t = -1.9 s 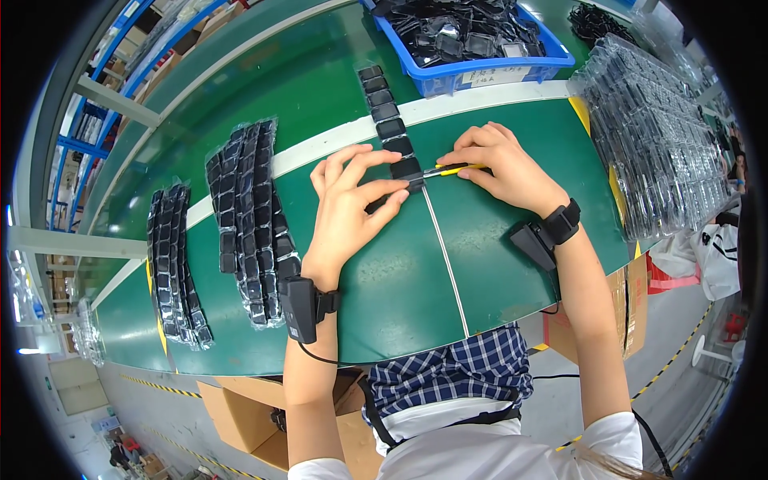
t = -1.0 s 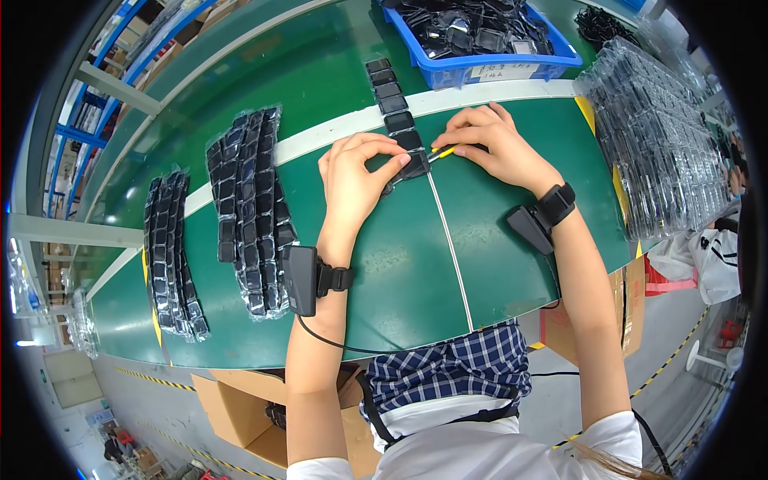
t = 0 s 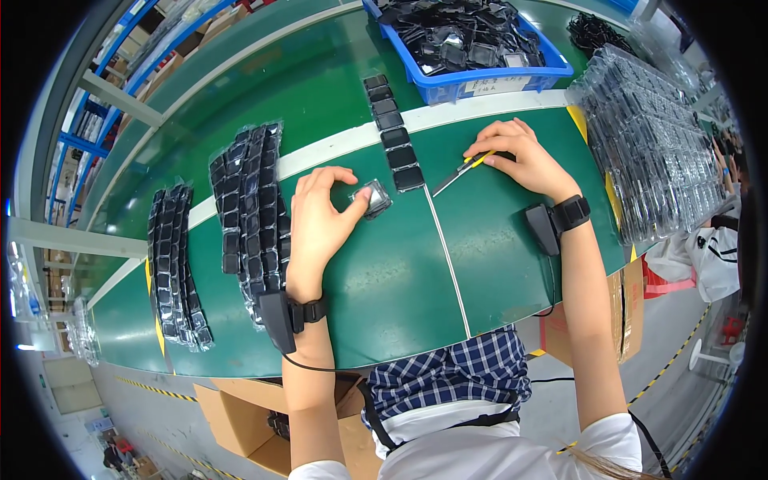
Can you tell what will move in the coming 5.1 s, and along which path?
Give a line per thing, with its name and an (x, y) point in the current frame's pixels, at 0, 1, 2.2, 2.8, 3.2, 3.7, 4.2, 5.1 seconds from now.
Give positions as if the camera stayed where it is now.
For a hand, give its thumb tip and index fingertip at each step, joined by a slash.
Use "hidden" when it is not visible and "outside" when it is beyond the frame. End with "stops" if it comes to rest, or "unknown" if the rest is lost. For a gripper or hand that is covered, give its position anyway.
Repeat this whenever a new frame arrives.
yellow utility knife: (463, 169) (454, 153) (438, 197) (453, 200) (450, 177) (441, 180) (441, 196) (439, 197)
strip of black parts in clear film: (394, 133) (391, 132) (396, 153) (398, 158) stops
left hand: (364, 197)/(353, 180) (402, 194)/(401, 184) (410, 200)/(400, 194) (407, 199)/(399, 195) (356, 187)/(349, 183) (410, 230)/(411, 203) (407, 203)/(400, 195) (407, 199)/(399, 194)
right hand: (487, 163)/(472, 155) (478, 158)/(461, 142) (458, 193)/(438, 188) (474, 186)/(458, 185) (474, 180)/(456, 169) (465, 184)/(446, 174) (462, 194)/(446, 189) (461, 191)/(443, 188)

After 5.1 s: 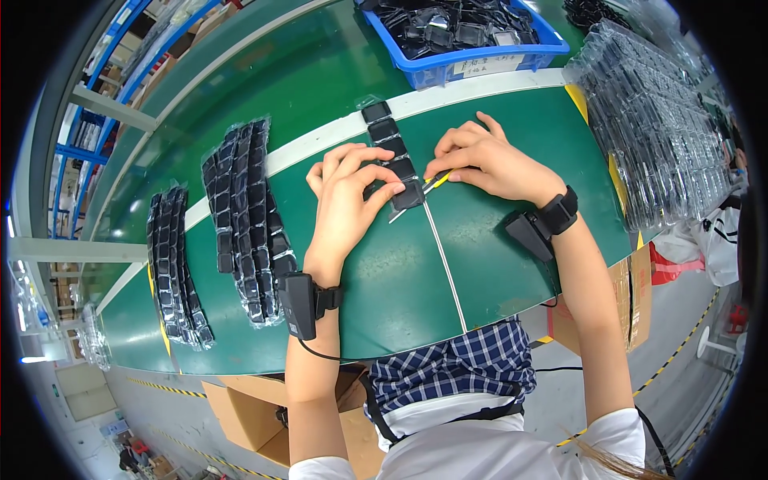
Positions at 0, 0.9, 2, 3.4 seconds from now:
yellow utility knife: (432, 185) (435, 165) (428, 186) (438, 165)
strip of black parts in clear film: (390, 150) (391, 156) (388, 159) (400, 170)
left hand: (398, 189)/(390, 183) (371, 191)/(359, 179) (396, 194)/(388, 186) (374, 198)/(366, 175)
right hand: (455, 178)/(435, 176) (466, 167)/(445, 155) (449, 182)/(426, 180) (465, 170)/(442, 158)

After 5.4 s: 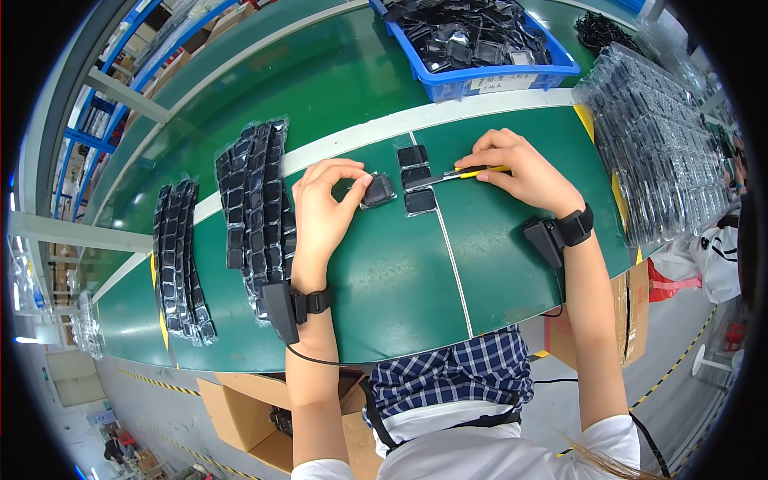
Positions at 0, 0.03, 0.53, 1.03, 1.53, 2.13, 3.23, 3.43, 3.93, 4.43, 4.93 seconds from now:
yellow utility knife: (456, 175) (456, 175) (455, 182) (456, 195) (448, 198) (469, 198) (451, 192) (450, 195) (452, 194) (451, 201) (459, 207)
strip of black parts in clear film: (416, 180) (416, 180) (416, 179) (415, 186) (419, 189) (419, 191) (421, 200) (424, 205) (418, 197) (425, 208) (421, 211)
left hand: (368, 178)/(360, 175) (366, 179)/(358, 177) (409, 223)/(414, 201) (411, 199)/(407, 191) (417, 205)/(411, 191) (411, 203)/(407, 193) (411, 217)/(417, 204) (423, 232)/(421, 206) (416, 212)/(421, 202) (417, 205)/(412, 200) (414, 207)/(411, 200)
right hand: (480, 181)/(461, 166) (478, 181)/(459, 167) (473, 190)/(451, 175) (474, 201)/(455, 192) (470, 198)/(450, 193) (493, 186)/(475, 185) (473, 195)/(454, 186) (473, 196)/(455, 186) (474, 196)/(455, 186) (471, 198)/(453, 195) (482, 191)/(465, 191)

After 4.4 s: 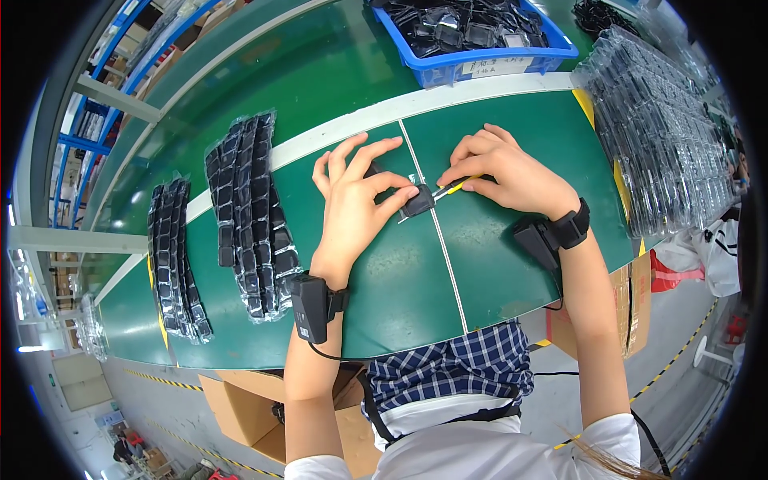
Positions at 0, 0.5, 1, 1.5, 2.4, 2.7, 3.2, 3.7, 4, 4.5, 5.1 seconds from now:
yellow utility knife: (445, 191) (454, 197) (477, 178) (480, 175) (477, 173) (476, 172) (455, 174) (448, 165) (447, 165) (451, 152) (467, 108)
small stack of bagged black parts: (370, 177) (370, 177) (370, 177) (370, 177) (357, 191) (349, 190) (333, 203) (351, 194) (356, 194) (370, 196) (382, 204)
left hand: (409, 196)/(404, 190) (406, 197)/(403, 190) (414, 226)/(409, 202) (368, 201)/(353, 154) (368, 202)/(381, 163) (365, 202)/(368, 178) (333, 213)/(337, 188) (341, 208)/(351, 182) (348, 206)/(356, 178) (365, 198)/(374, 161) (377, 200)/(388, 184)
right hand: (466, 187)/(447, 184) (478, 179)/(460, 180) (501, 173)/(482, 167) (503, 172)/(484, 166) unknown

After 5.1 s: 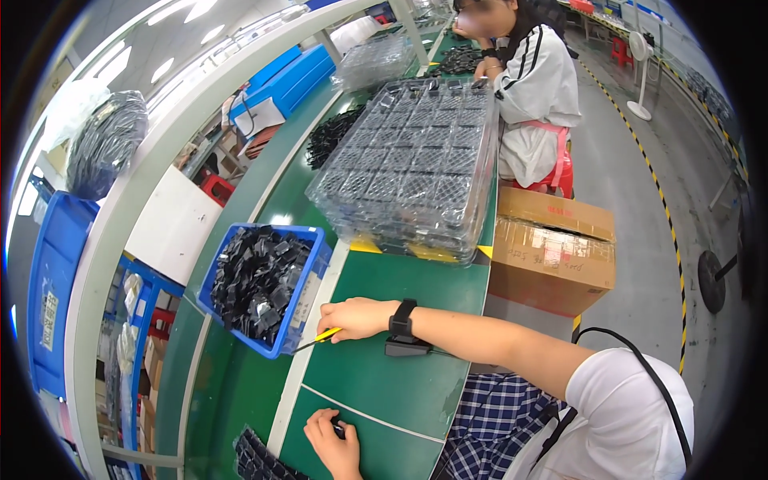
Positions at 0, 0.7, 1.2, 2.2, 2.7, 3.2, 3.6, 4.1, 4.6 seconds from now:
yellow utility knife: (322, 337) (326, 355) (323, 354) (323, 356) (327, 355) (324, 356) (321, 357) (313, 348) (311, 306)
small stack of bagged black parts: (337, 430) (340, 426) (340, 429) (338, 426) (342, 425) (340, 426) (338, 430) (284, 392) (255, 302)
left hand: (341, 426)/(334, 415) (343, 426)/(337, 414) (350, 427)/(337, 412) (342, 427)/(335, 414) (343, 425)/(337, 413) (345, 424)/(338, 413) (342, 425)/(338, 417) (292, 386)/(286, 378) (265, 300)/(256, 298)
right hand: (335, 344)/(323, 335) (331, 363)/(336, 353) (330, 361)/(334, 352) (328, 361)/(343, 350) (331, 360)/(344, 350) (329, 361)/(345, 349) (325, 362)/(338, 352) (306, 343)/(327, 358) (303, 291)/(312, 318)

